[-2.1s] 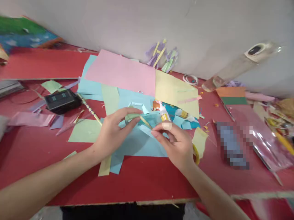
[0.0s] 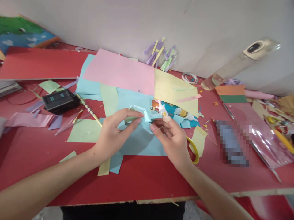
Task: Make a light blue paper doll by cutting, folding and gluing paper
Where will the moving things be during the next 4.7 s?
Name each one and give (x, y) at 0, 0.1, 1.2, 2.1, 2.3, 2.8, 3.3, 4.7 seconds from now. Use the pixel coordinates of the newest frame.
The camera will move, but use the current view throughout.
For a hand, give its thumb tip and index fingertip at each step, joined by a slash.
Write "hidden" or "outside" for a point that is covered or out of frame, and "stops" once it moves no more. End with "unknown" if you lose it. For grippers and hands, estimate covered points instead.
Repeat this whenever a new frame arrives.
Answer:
right hand: (152, 125)/(153, 124) (152, 124)/(153, 123) (151, 126)/(151, 124) (150, 129)/(149, 127) (149, 129)/(149, 126) (149, 130)/(149, 126) (149, 130)/(150, 129) (151, 130)/(149, 129)

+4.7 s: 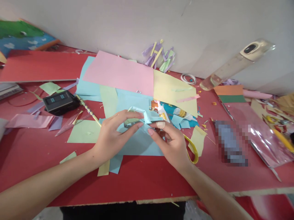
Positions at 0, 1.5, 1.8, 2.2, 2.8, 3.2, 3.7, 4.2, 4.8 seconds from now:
right hand: (150, 130)/(148, 129) (150, 130)/(149, 126) (149, 130)/(149, 126) (152, 130)/(149, 125) (149, 130)/(149, 126) (150, 130)/(148, 126) (150, 129)/(149, 126) (149, 130)/(148, 124) (154, 125)/(151, 123)

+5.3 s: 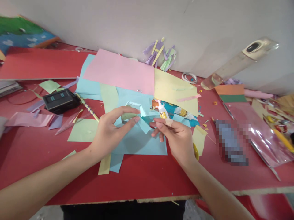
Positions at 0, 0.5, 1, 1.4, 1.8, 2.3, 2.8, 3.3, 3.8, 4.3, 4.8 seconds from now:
right hand: (157, 122)/(154, 120) (160, 120)/(158, 125) (159, 122)/(157, 122) (159, 121)/(155, 125) (160, 120)/(155, 116) (161, 120)/(157, 119) (161, 120)/(155, 120) (159, 121)/(156, 123) stops

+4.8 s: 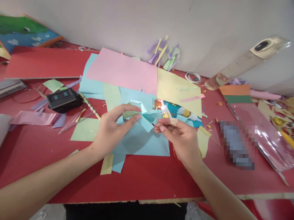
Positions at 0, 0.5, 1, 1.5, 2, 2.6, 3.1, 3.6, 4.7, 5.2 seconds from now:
right hand: (160, 126)/(160, 122) (159, 126)/(157, 125) (162, 123)/(159, 126) (163, 124)/(159, 130) (160, 126)/(160, 132) (159, 127)/(158, 127) stops

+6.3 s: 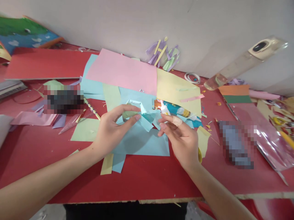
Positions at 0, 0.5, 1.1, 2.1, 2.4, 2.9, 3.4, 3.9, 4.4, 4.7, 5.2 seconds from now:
light blue folded paper doll: (142, 115) (143, 115) (147, 118) (144, 116) (144, 116) (145, 117) (152, 122) (151, 121) (150, 121) (147, 119) (145, 117)
left hand: (139, 116)/(139, 112) (138, 116)/(138, 112) (143, 122)/(145, 119) (142, 118)/(142, 114) (141, 119)/(140, 113) (140, 120)/(141, 116) (146, 127)/(151, 125) (145, 127)/(151, 125) (146, 127)/(150, 125) (143, 124)/(146, 120) (141, 122)/(144, 118)
right hand: (164, 124)/(161, 123) (166, 124)/(162, 128) (154, 131)/(152, 129) (155, 131)/(151, 126) (154, 132)/(152, 127) (154, 130)/(153, 130) (154, 133)/(150, 132) (154, 131)/(150, 133) (152, 133)/(148, 131) (154, 129)/(150, 126) (154, 128)/(151, 125)

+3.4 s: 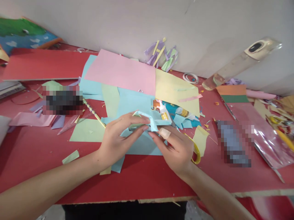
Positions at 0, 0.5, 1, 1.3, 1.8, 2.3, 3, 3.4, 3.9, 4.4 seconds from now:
light blue folded paper doll: (150, 122) (150, 121) (149, 121) (146, 118) (144, 117) (144, 117) (144, 117) (147, 122) (149, 126) (147, 124)
left hand: (145, 127)/(150, 124) (144, 127)/(150, 125) (145, 127)/(149, 124) (142, 123)/(145, 120) (140, 122)/(142, 118) (139, 121)/(141, 117) (141, 121)/(141, 115) (145, 121)/(143, 117) (148, 125)/(147, 120) (146, 122)/(145, 118)
right hand: (152, 133)/(149, 132) (152, 131)/(148, 133) (151, 132)/(147, 131) (153, 129)/(149, 126) (153, 128)/(150, 125) (156, 127)/(154, 125) (152, 131)/(151, 133) (161, 124)/(164, 115) (157, 126)/(156, 126) (158, 126)/(155, 123)

